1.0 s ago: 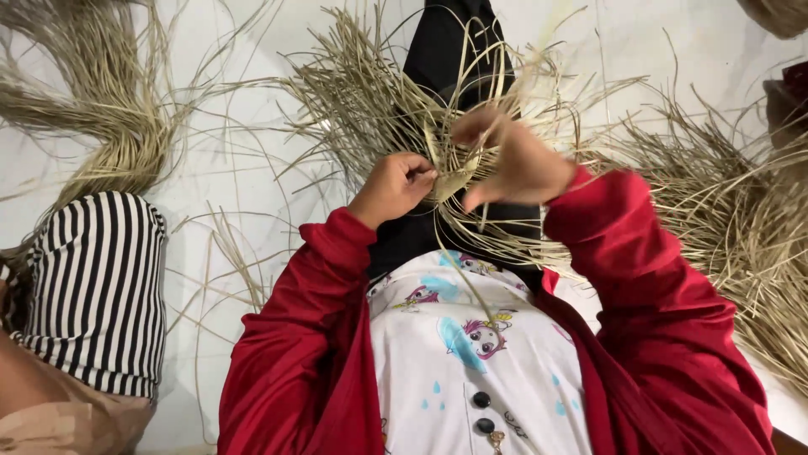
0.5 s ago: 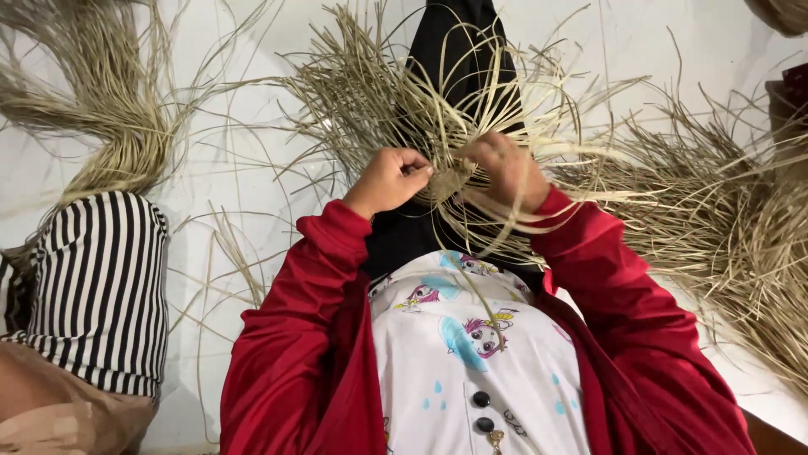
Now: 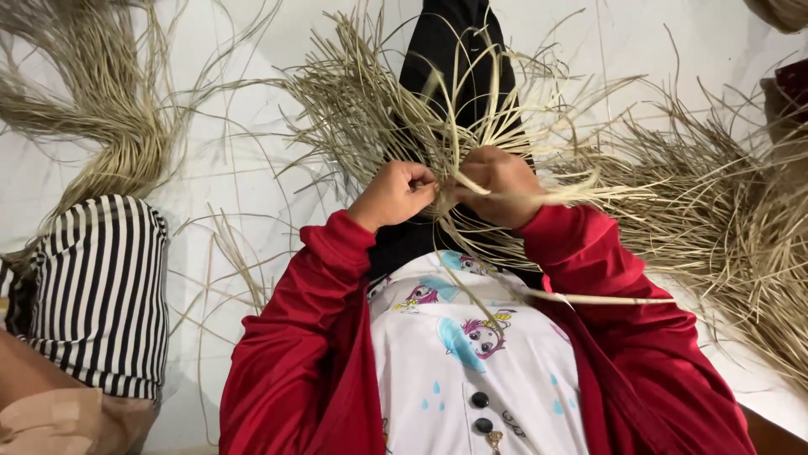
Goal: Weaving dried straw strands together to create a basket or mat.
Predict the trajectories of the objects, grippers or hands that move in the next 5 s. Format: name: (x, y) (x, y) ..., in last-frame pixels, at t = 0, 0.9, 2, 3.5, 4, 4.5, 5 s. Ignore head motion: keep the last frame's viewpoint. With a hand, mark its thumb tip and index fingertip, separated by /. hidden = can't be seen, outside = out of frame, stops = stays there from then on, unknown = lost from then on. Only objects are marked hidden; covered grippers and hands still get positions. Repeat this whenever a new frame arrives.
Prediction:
left hand: (437, 188)/(438, 190) (455, 186)/(454, 185) (446, 194)/(447, 195) (446, 197)/(447, 197) (452, 198)/(450, 194) (458, 196)/(448, 201) (458, 202)/(455, 203)
right hand: (453, 193)/(451, 187) (464, 169)/(465, 165) (456, 205)/(468, 202) (450, 199)/(464, 201) (469, 192)/(463, 189) (476, 196)/(471, 201) (463, 194)/(463, 192)

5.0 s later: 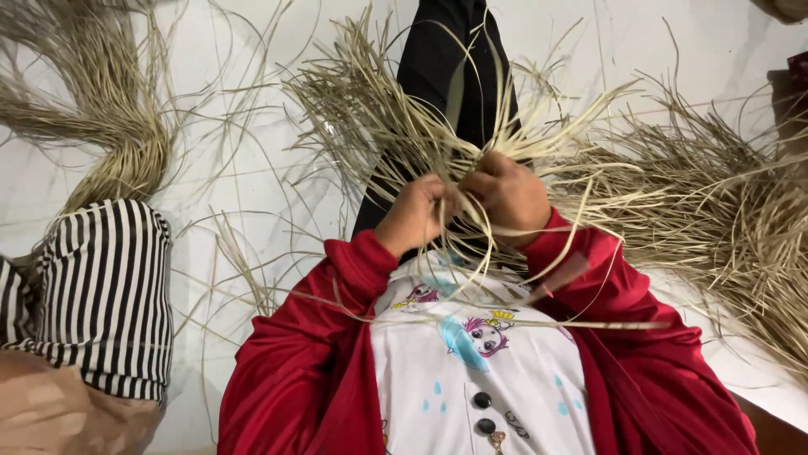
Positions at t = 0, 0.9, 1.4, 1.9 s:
partly woven straw piece with loose strands: (462, 181) (460, 167) (461, 142) (455, 139)
left hand: (460, 201)/(457, 203) (448, 175)/(442, 179) (446, 138)/(445, 132) (452, 155)/(442, 146)
right hand: (464, 193)/(464, 192) (468, 183)/(460, 183) (491, 258)/(438, 183) (502, 200)/(488, 217)

